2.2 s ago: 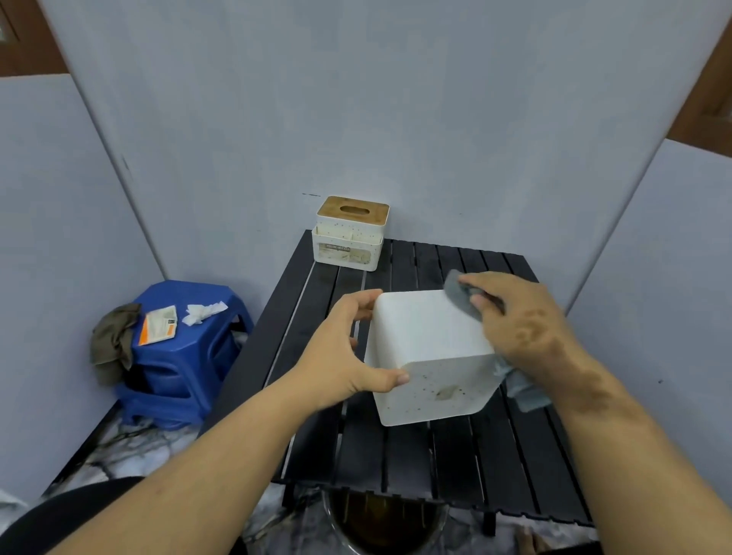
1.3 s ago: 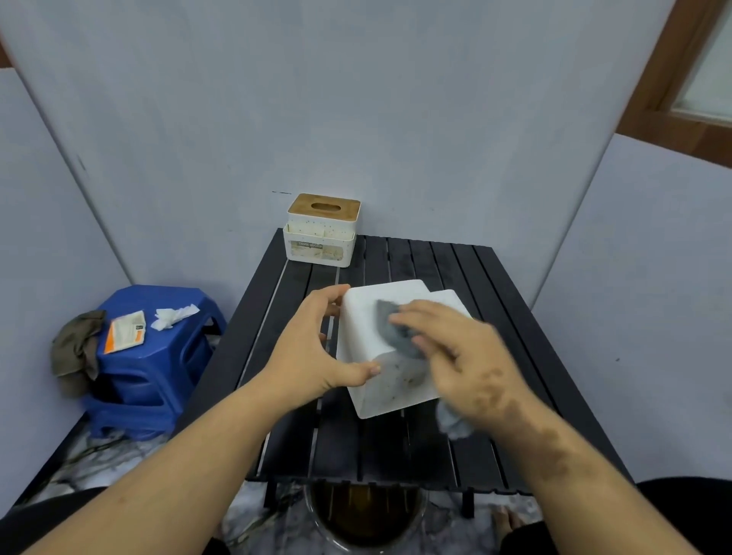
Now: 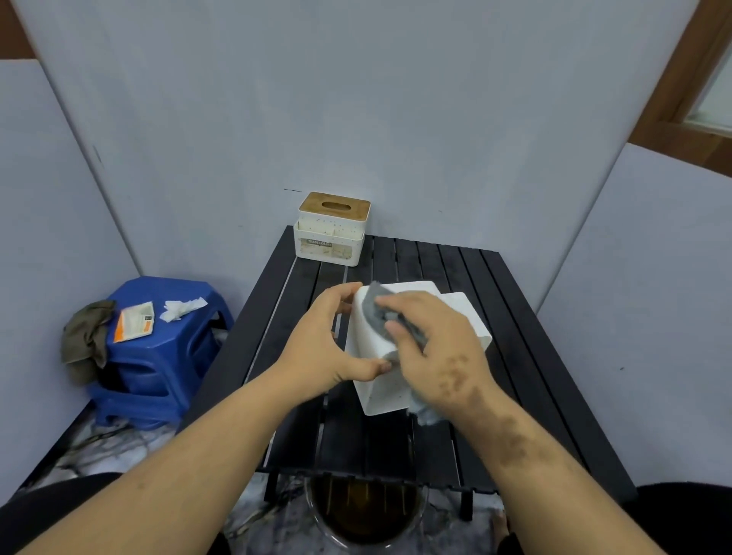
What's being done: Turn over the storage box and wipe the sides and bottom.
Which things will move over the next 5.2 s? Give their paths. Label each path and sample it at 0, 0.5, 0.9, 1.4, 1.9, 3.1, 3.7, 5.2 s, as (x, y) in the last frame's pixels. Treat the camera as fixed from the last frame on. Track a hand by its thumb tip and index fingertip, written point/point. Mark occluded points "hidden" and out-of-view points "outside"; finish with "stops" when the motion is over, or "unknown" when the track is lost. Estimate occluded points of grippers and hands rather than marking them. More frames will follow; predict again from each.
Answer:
white storage box with wooden lid: (409, 343) (408, 345) (417, 345) (419, 346) (407, 335) (391, 332) (395, 331) (405, 331)
gray-blue cleaning cloth: (389, 327) (438, 337) (504, 353) (488, 403) (528, 393) (417, 292) (410, 305) (384, 310)
left hand: (388, 366)/(363, 287) (390, 367)/(366, 285) (390, 366)/(364, 284) (379, 386)/(364, 296) (372, 337)/(353, 312) (371, 326)/(354, 331) (376, 326)/(356, 317) (381, 326)/(362, 281)
right hand: (392, 323)/(377, 302) (445, 337)/(424, 316) (504, 331)/(486, 308) (488, 396)/(478, 377) (535, 364)/(530, 341) (417, 289)/(413, 266) (406, 311)/(401, 281) (387, 319)/(377, 290)

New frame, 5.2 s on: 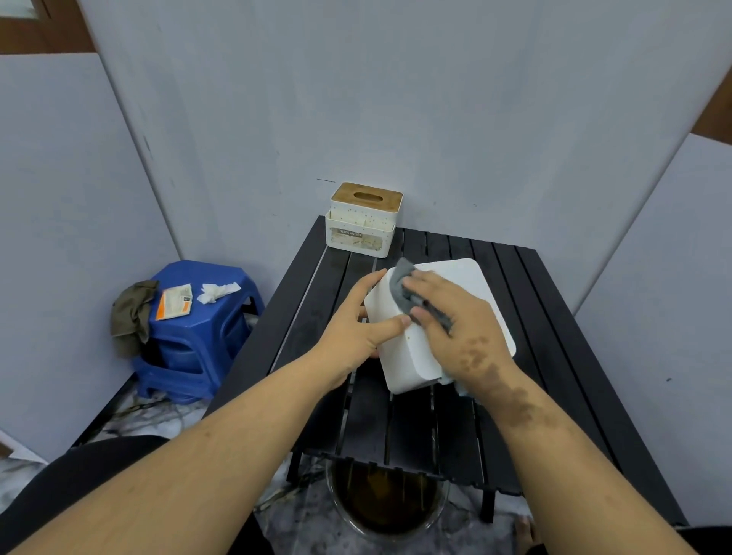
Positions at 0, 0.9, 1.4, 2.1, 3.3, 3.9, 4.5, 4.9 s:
white storage box with wooden lid: (435, 323) (423, 325) (437, 323) (426, 328) (426, 331) (438, 329) (438, 313) (440, 295)
gray-blue cleaning cloth: (414, 300) (472, 317) (416, 356) (498, 365) (444, 285) (518, 406) (517, 404) (512, 357)
left hand: (410, 316)/(393, 270) (404, 313)/(385, 276) (405, 314)/(389, 277) (398, 312)/(382, 280) (403, 318)/(392, 276) (407, 323)/(394, 275) (400, 314)/(382, 266) (397, 297)/(375, 256)
right hand: (416, 310)/(408, 280) (472, 310)/(463, 285) (426, 366)/(408, 342) (501, 351)/(488, 321) (448, 276)/(437, 250) (520, 371)/(525, 343) (525, 368)/(539, 336) (521, 331)/(553, 298)

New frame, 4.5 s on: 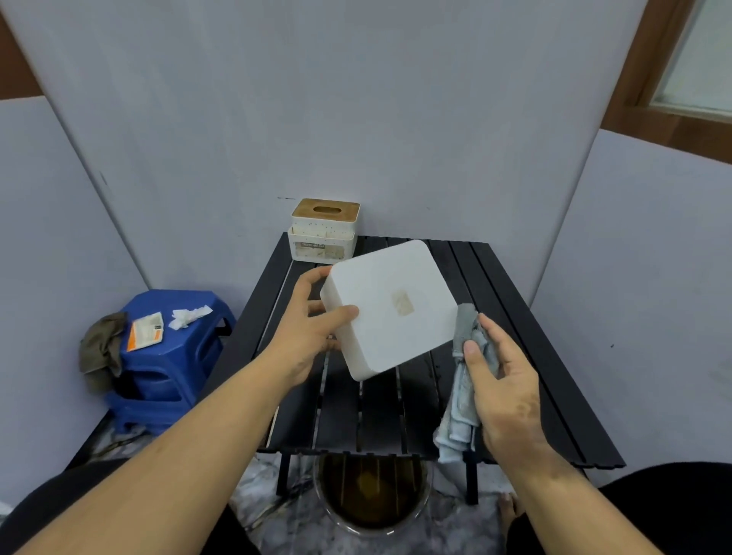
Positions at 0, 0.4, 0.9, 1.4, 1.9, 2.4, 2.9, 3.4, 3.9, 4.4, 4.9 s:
white storage box with wooden lid: (390, 307) (387, 290) (378, 289) (388, 322) (395, 332) (393, 343) (378, 343) (371, 351) (374, 347) (373, 348) (382, 348)
gray-blue cleaning cloth: (464, 378) (452, 335) (449, 349) (475, 324) (481, 340) (492, 364) (495, 372) (472, 361) (345, 330) (386, 320) (478, 394)
left hand: (356, 312)/(336, 271) (350, 297)/(329, 262) (347, 307)/(324, 257) (357, 355)/(353, 288) (363, 346)/(358, 291) (437, 335)/(427, 285) (337, 351)/(334, 297) (342, 359)/(351, 292) (348, 358)/(343, 299) (347, 355)/(342, 299) (368, 354)/(365, 281)
right hand: (467, 345)/(476, 316) (457, 312)/(480, 280) (453, 318)/(467, 290) (467, 296)/(471, 260) (460, 311)/(454, 278) (462, 325)/(458, 299) (470, 333)/(465, 305) (453, 327)/(449, 297) (365, 355)/(339, 322) (393, 310)/(368, 293) (462, 355)/(450, 332)

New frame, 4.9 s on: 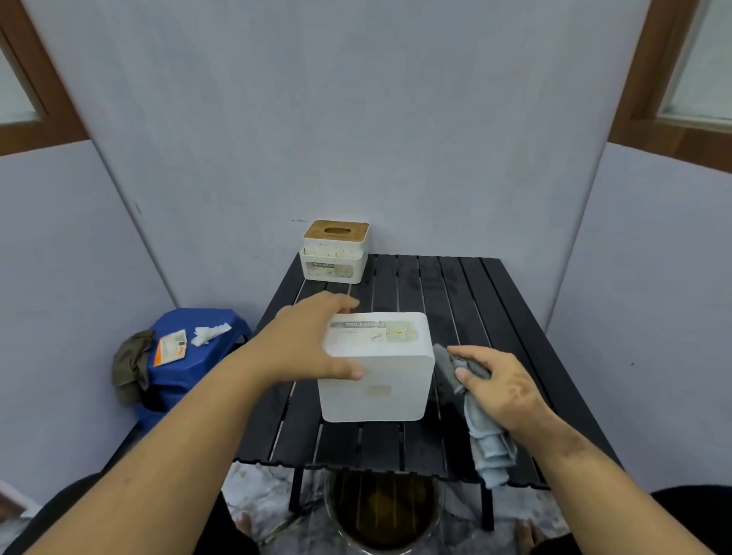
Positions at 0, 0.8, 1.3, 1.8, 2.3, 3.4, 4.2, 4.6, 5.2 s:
white storage box with wooden lid: (377, 365) (366, 353) (367, 357) (358, 343) (385, 361) (399, 359) (397, 352) (398, 367) (396, 368)
gray-blue cleaning cloth: (476, 412) (428, 380) (407, 345) (404, 413) (438, 342) (476, 371) (449, 422) (453, 427) (460, 407)
left hand: (363, 371)/(362, 301) (337, 393)/(351, 329) (331, 403)/(345, 342) (328, 386)/(339, 344) (353, 394)/(372, 385) (365, 393)/(390, 375) (379, 403)/(404, 366) (363, 397)/(336, 321) (363, 406)/(355, 350)
right hand: (460, 373)/(448, 350) (424, 361)/(419, 324) (415, 355)/(413, 316) (418, 365)/(428, 339) (433, 331)/(406, 309) (484, 334)/(488, 305) (439, 370)/(458, 339) (443, 374)/(459, 348) (424, 401)/(455, 333)

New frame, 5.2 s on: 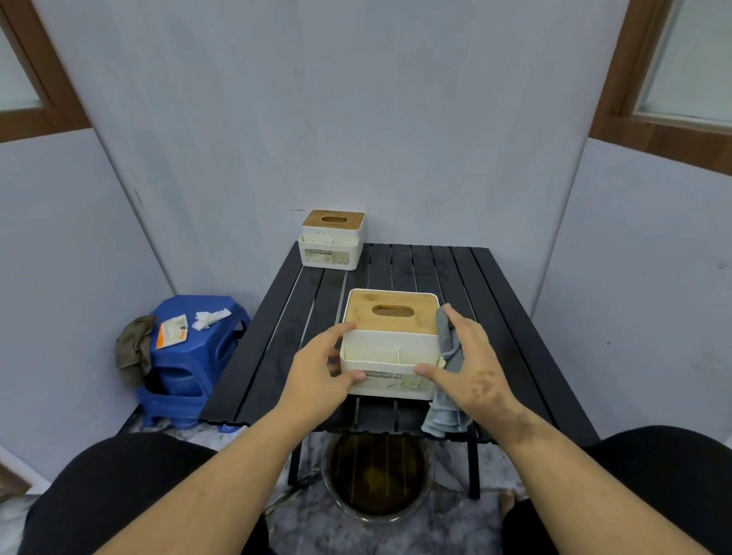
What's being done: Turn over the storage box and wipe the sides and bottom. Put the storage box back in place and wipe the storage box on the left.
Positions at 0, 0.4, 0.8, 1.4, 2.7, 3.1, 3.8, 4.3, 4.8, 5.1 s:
white storage box with wooden lid: (391, 342) (391, 344) (400, 318) (417, 251) (418, 241) stops
speckled white storage box with wooden lid: (332, 239) (332, 239) (332, 239) (332, 239) (332, 239) (332, 239) (330, 241) (356, 265) (384, 333) (385, 335)
gray-blue cleaning cloth: (448, 372) (449, 377) (455, 342) (456, 263) (449, 253) (373, 258) (358, 256) (404, 285) (444, 361) (450, 359)
left hand: (361, 374)/(353, 324) (365, 380)/(358, 333) (379, 335)/(373, 298) (403, 260)/(398, 233) (377, 253)/(373, 225) (302, 245)/(292, 226) (317, 253)/(307, 229) (344, 287)/(327, 254) (363, 368)/(351, 327) (362, 372)/(350, 328)
right hand: (416, 367)/(445, 307) (419, 377)/(441, 313) (424, 336)/(446, 283) (434, 261)/(450, 225) (436, 245)/(437, 218) (360, 244)/(361, 222) (341, 255)/(358, 220) (378, 288)/(395, 236) (418, 365)/(428, 302) (426, 340)/(429, 302)

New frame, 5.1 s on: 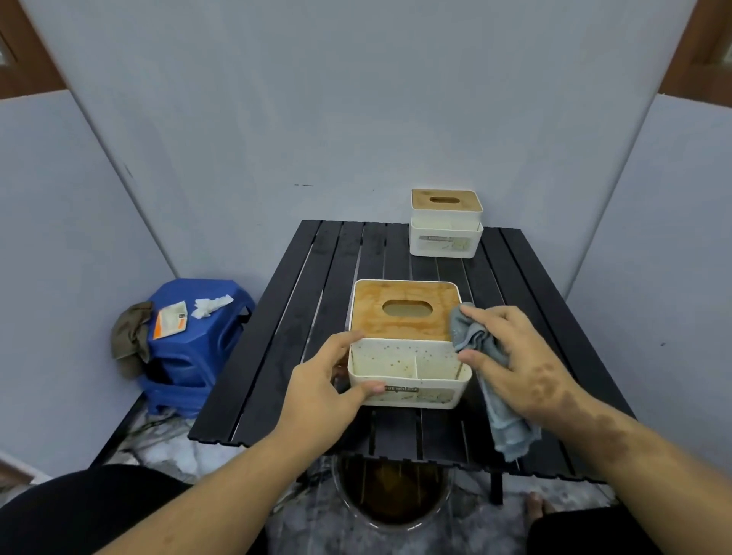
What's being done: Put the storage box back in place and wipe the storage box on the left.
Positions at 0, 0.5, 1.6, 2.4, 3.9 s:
gray-blue cleaning cloth: (489, 378) (398, 324) (386, 325) (459, 298) (405, 333)
right hand: (460, 353)/(462, 304) (397, 341)/(381, 328) (375, 323)/(355, 311) (449, 289)/(423, 285) (409, 335)/(386, 328)

